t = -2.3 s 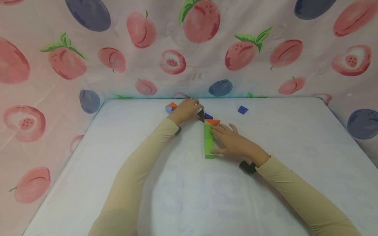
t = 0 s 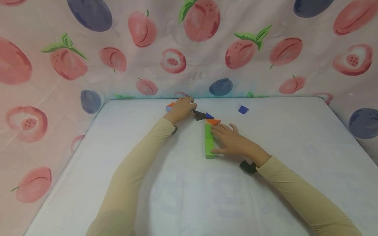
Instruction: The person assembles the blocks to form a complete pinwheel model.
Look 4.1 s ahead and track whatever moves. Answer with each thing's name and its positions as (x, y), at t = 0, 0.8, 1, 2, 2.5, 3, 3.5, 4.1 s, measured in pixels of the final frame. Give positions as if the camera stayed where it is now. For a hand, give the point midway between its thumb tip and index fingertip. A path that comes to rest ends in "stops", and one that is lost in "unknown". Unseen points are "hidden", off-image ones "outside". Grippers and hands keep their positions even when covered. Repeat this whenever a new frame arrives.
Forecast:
left hand: (196, 112) (201, 116) (201, 116) (207, 111) (214, 115) (211, 114) (212, 114) (214, 113)

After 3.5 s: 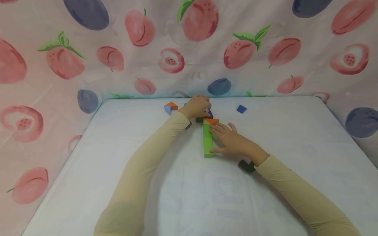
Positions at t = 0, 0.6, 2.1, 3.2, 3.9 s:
left hand: (210, 114) (213, 113) (211, 114) (212, 116) (202, 111)

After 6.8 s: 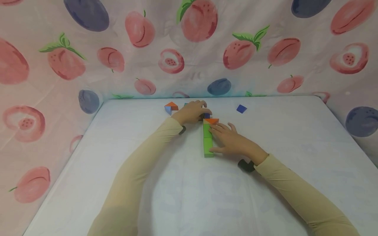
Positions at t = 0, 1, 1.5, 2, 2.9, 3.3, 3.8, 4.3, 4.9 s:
left hand: (208, 117) (204, 114) (206, 115) (203, 115) (195, 114) (198, 113) stops

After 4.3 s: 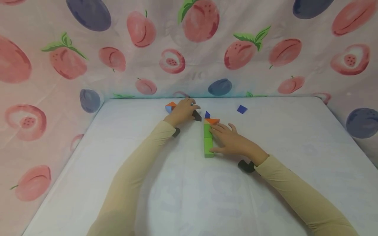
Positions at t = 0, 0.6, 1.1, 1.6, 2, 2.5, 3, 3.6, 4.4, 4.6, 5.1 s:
left hand: (198, 114) (199, 114) (203, 114) (205, 114) (202, 112) (205, 113) (205, 112) (202, 112) (201, 112) (201, 112) (205, 121)

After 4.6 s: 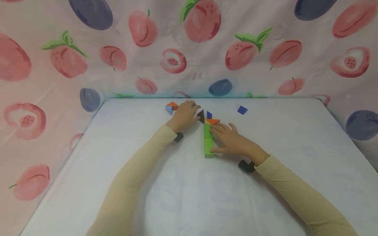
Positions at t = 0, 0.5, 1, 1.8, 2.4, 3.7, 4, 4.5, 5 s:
left hand: (202, 113) (205, 121) (206, 136) (207, 146) (210, 139) stops
right hand: (210, 140) (211, 140) (216, 135) (217, 125) (216, 113) (207, 116) (207, 114) (203, 117) (204, 113)

